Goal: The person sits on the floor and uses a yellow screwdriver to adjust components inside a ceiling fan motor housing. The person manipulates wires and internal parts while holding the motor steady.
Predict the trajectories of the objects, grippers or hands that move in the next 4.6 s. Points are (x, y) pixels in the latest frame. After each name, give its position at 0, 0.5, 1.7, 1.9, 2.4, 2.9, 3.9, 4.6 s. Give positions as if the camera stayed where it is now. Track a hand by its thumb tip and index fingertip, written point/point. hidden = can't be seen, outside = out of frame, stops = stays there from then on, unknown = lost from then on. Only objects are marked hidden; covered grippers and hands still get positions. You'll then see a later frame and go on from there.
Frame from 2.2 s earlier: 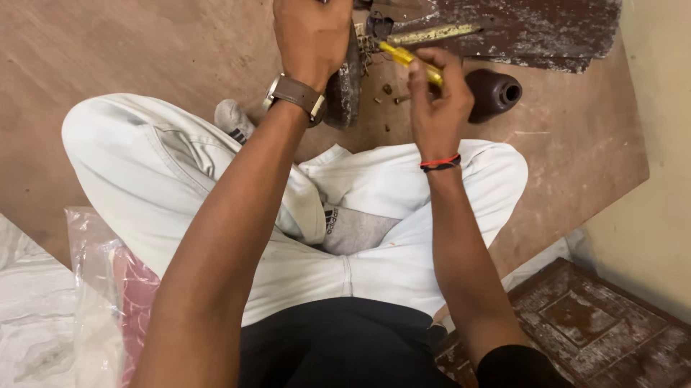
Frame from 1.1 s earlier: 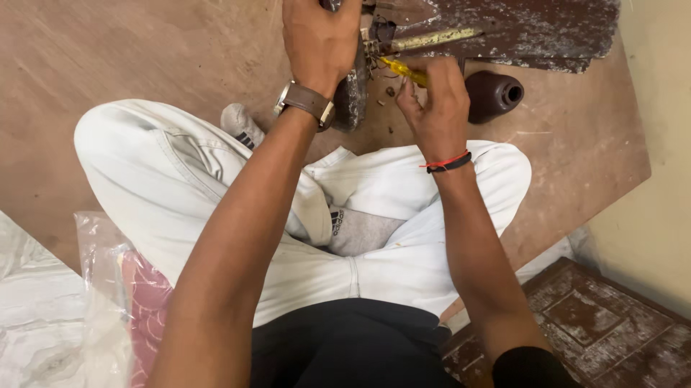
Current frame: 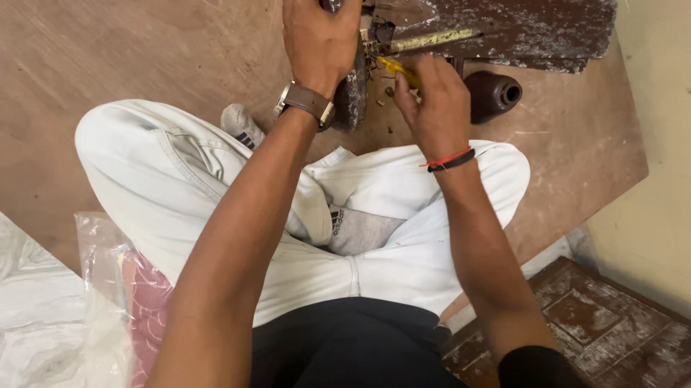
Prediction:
yellow screwdriver: (398, 69) (397, 65) (387, 50) (393, 48) (403, 49) (404, 52) (398, 59) (402, 63)
right hand: (400, 75)/(409, 69) (401, 78)/(415, 56) (384, 61)/(404, 38) (388, 52)/(420, 45) (388, 58)/(422, 43) (391, 57)/(423, 40) (387, 66)/(420, 42) (401, 70)/(420, 46)

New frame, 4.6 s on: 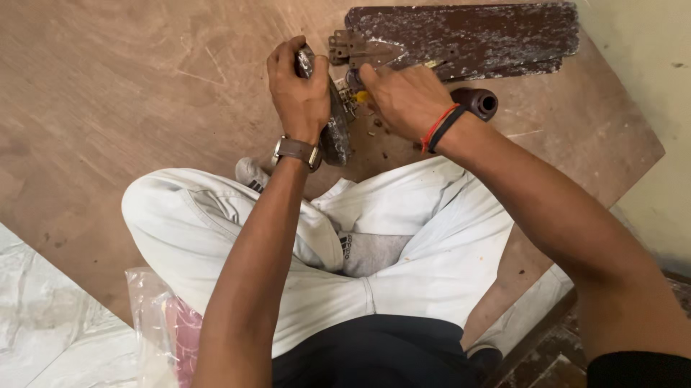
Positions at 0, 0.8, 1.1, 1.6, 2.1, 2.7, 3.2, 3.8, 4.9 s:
yellow screwdriver: (364, 96) (360, 95) (365, 92) hidden hidden (365, 89) (373, 92) (366, 111) (358, 94)
right hand: (365, 102)/(375, 80) (370, 100)/(372, 76) (360, 100)/(381, 83) (354, 94)/(381, 80) (369, 98)/(376, 80) (369, 93)/(380, 71) (374, 99)/(391, 89) (365, 127)/(384, 118) (361, 100)/(379, 99)

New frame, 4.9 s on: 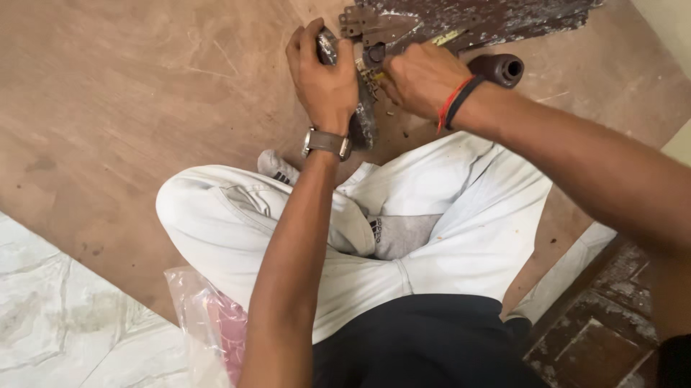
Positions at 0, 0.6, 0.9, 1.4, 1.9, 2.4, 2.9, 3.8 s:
yellow screwdriver: (379, 77) hidden hidden hidden (391, 48) (415, 102) (415, 88) (378, 52)
left hand: (343, 43)/(319, 22) (347, 41)/(322, 20) (349, 44)/(324, 22) (347, 42)/(323, 22) (339, 41)/(320, 21) (331, 40)/(316, 24) (331, 32)/(318, 42) (330, 37)/(320, 50)
right hand: (382, 83)/(400, 80) (391, 80)/(392, 68) (384, 75)/(401, 71) (395, 89)/(402, 83) (402, 58)/(408, 53) (404, 102)/(404, 86) (399, 91)/(395, 90) (387, 59)/(377, 44)

